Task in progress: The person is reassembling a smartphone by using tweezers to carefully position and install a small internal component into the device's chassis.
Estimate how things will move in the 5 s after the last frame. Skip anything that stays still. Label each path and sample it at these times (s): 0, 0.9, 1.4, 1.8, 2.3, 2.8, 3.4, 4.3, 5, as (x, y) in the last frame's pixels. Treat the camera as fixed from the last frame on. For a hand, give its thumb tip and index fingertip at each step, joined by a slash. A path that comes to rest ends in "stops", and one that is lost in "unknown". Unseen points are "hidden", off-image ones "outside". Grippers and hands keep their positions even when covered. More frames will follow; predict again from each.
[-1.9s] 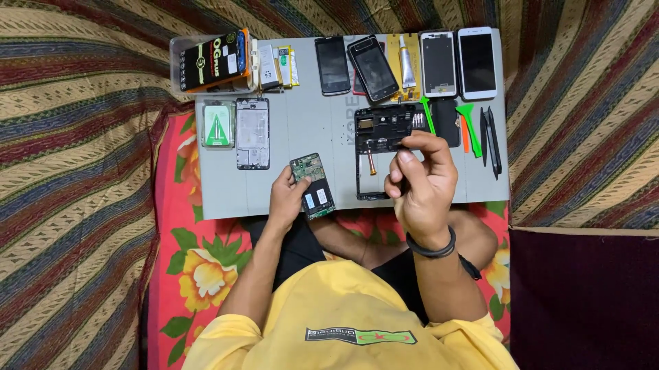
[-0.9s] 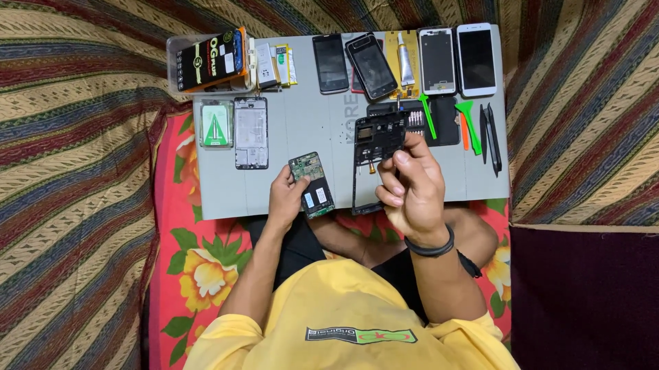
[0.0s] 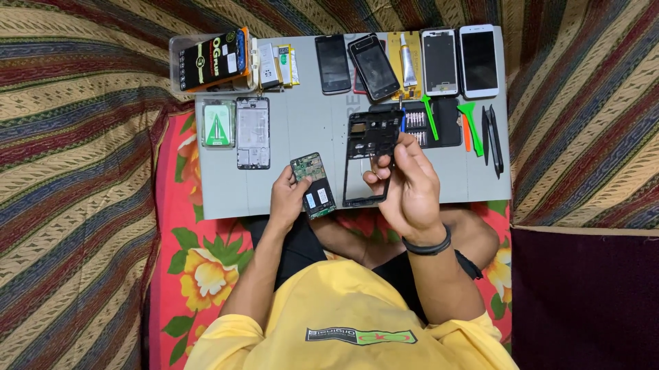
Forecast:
smartphone body with green circuit board: (313, 185) (312, 185) (313, 185) (313, 185) (314, 186) (314, 186) (315, 186) (348, 162) (347, 142)
black plastic phone midframe: (370, 157) (373, 148) (380, 145) (381, 144) (390, 144) (391, 143) (384, 156) (394, 159) (368, 148)
left hand: (308, 180)/(306, 165) (308, 181)/(305, 163) (308, 180)/(305, 162) (308, 181)/(305, 163) (309, 181)/(306, 164) (309, 182)/(306, 165) (307, 180)/(304, 166) (327, 153)/(330, 134) (332, 143)/(343, 132)
right hand: (402, 147)/(393, 136) (401, 143)/(396, 133) (414, 137)/(409, 130) (414, 134)/(403, 128) (423, 134)/(408, 144) (425, 133)/(406, 139) (407, 152)/(392, 138) (380, 170)/(394, 146) (351, 166)/(368, 139)

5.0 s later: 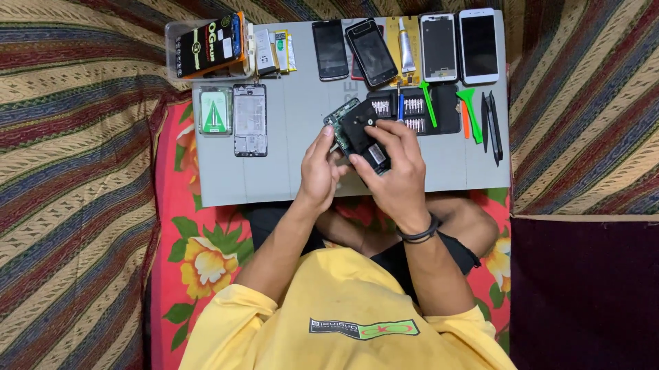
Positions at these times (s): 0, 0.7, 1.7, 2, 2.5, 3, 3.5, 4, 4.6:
smartphone body with green circuit board: (346, 132) (357, 144) (356, 175) (354, 175) (351, 165) (357, 168) (355, 164) (355, 156) (357, 135)
black plastic phone midframe: (368, 137) (357, 141) (356, 173) (354, 173) (353, 162) (358, 165) (355, 162) (355, 155) (357, 134)
left hand: (331, 132)/(342, 121) (341, 141)/(350, 128) (339, 148)/(354, 142) (338, 147)/(355, 148) (347, 151)/(350, 139) (353, 153)/(354, 137) (344, 150)/(344, 139) (337, 148)/(336, 132) (337, 155)/(337, 142)
right hand: (350, 156)/(367, 128) (342, 160)/(354, 132) (374, 136)/(368, 138) (373, 138)/(368, 140) (361, 147)/(361, 139) (371, 143)/(369, 136) (375, 142)/(371, 139) stops

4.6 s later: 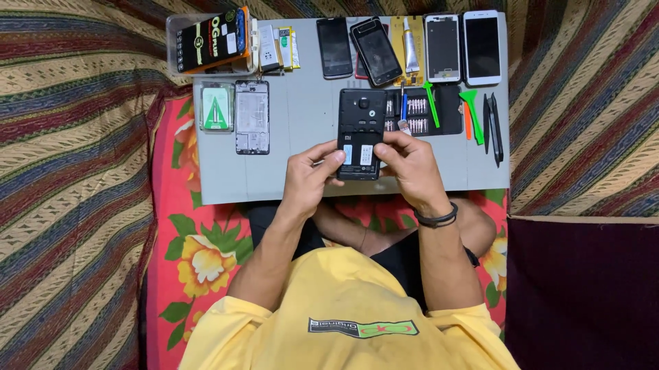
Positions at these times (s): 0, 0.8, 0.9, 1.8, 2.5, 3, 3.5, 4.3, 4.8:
smartphone body with green circuit board: (360, 135) (356, 118) (357, 118) (343, 109) (351, 114) (368, 122) (370, 144) (353, 152) (356, 154)
black plastic phone midframe: (360, 134) (356, 117) (357, 117) (343, 108) (351, 113) (368, 121) (370, 143) (352, 151) (355, 153)
left hand: (341, 154)/(340, 141) (341, 155)/(339, 139) (342, 155)/(340, 138) (333, 150)/(329, 134) (332, 155)/(336, 140) (338, 155)/(348, 144) (346, 165)/(336, 153) (357, 166)/(360, 162) (342, 153)/(343, 142)
right hand: (380, 147)/(375, 139) (376, 154)/(371, 153) (377, 153)/(373, 152) (371, 154)/(374, 147) (391, 146)/(387, 144) (380, 156)/(395, 133) (382, 155)/(385, 147) (371, 167)/(380, 146) (388, 170)/(388, 162)

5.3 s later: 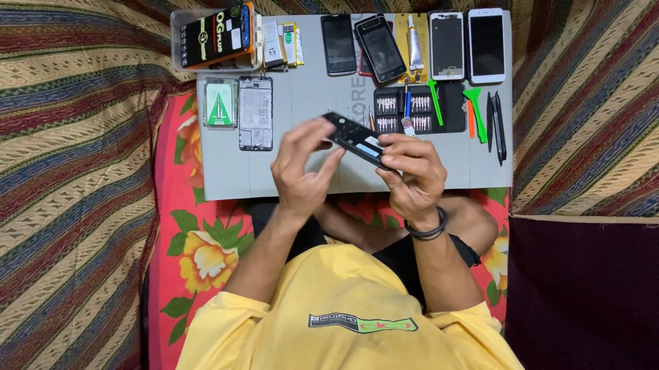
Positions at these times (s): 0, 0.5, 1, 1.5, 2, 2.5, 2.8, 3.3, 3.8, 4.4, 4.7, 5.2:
smartphone body with green circuit board: (360, 142) (299, 155) (300, 155) (295, 157) (293, 157) (301, 164) (296, 165) (292, 160) stops
black plastic phone midframe: (359, 141) (299, 154) (300, 154) (295, 156) (293, 156) (301, 163) (296, 164) (292, 159) stops
silver curved tweezers: (359, 134) (359, 134) (359, 134) (359, 134) (359, 134) (359, 134) (355, 126) (386, 111) (368, 117) (356, 113) stops
small copper-colored screwdriver: (372, 124) (372, 124) (369, 135) (368, 129) (362, 129) (355, 132) stops
left hand: (342, 144)/(334, 124) (276, 134)/(291, 115) (286, 141)/(306, 128) (288, 146)/(303, 138) (285, 149)/(301, 138) (298, 155)/(310, 150) (292, 155)/(303, 149) (284, 151)/(294, 147) stops
right hand: (376, 164)/(382, 155) (320, 200)/(320, 188) (375, 146)/(379, 138) (376, 140)/(379, 134) (377, 139)/(377, 133) (351, 139)/(364, 138) (364, 137)/(368, 138) (390, 125)/(392, 112) (374, 122)/(378, 118) (368, 116)/(372, 117) stops

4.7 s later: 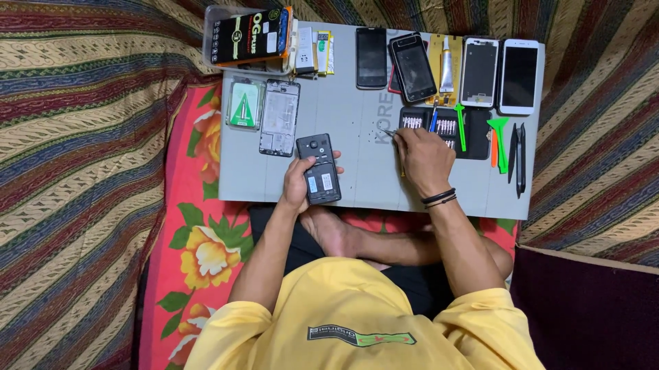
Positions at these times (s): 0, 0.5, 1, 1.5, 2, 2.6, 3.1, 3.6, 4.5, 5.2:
smartphone body with green circuit board: (318, 169) (318, 169) (324, 168) (347, 185) (347, 187) (347, 189) (334, 174) (329, 173) (332, 172) (343, 173)
black plastic phone midframe: (318, 168) (318, 168) (324, 167) (347, 184) (347, 186) (347, 188) (334, 173) (329, 172) (332, 171) (343, 172)
silver curved tweezers: (389, 134) (389, 131) (392, 132) (384, 153) (382, 154) (383, 153) (395, 130) (387, 126) (388, 130) (378, 159)
left hand: (312, 157)/(321, 155) (313, 157)/(322, 153) (318, 158)/(324, 156) (348, 174)/(358, 164) (347, 175)/(358, 166) (346, 176)/(358, 168) (332, 161)/(338, 156) (326, 161)/(330, 157) (329, 161)/(336, 156) (342, 160)/(352, 153)
right hand: (398, 136)/(401, 137) (400, 136)/(401, 136) (400, 137)/(399, 137) (397, 157)/(392, 154) (396, 158)/(392, 154) (394, 156)/(390, 151) (407, 134)/(405, 129) (395, 132)/(398, 132) (402, 137)/(400, 133) (390, 163)/(387, 159)

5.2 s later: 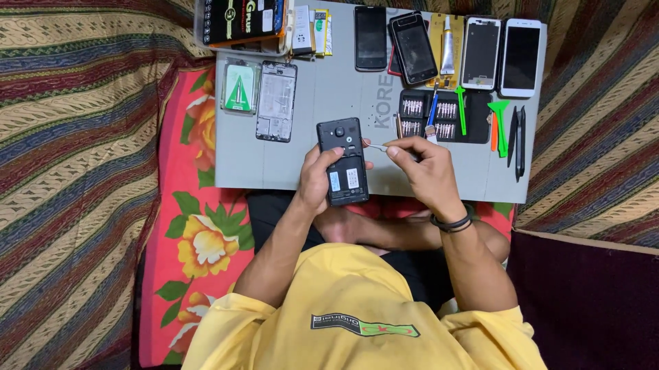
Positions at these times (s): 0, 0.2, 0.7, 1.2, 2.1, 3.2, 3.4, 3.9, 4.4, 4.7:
smartphone body with green circuit board: (343, 161) (343, 162) (343, 162) (339, 160) (340, 161) (342, 163) (342, 163) (341, 163) (316, 148) (288, 145)
black plastic phone midframe: (343, 160) (343, 161) (343, 161) (339, 159) (340, 160) (342, 162) (342, 162) (341, 162) (316, 147) (288, 144)
silver curved tweezers: (380, 147) (379, 147) (379, 146) (375, 156) (369, 154) (378, 145) (378, 145) (379, 145) (389, 134) (378, 143)
left hand: (342, 148)/(351, 140) (341, 147)/(350, 142) (341, 147)/(349, 141) (335, 146)/(343, 141) (337, 148)/(346, 141) (343, 144)/(350, 141) (341, 147)/(349, 141) (339, 149)/(348, 142) (308, 134)/(315, 128) (281, 134)/(284, 129)
right hand: (390, 151)/(387, 147) (390, 153)/(387, 147) (389, 150)/(386, 146) (392, 159)/(388, 155) (390, 155)/(388, 155) (392, 149)/(386, 145) (391, 150)/(387, 146) (391, 149)/(387, 143) (399, 140)/(397, 133) (388, 149)/(386, 144)

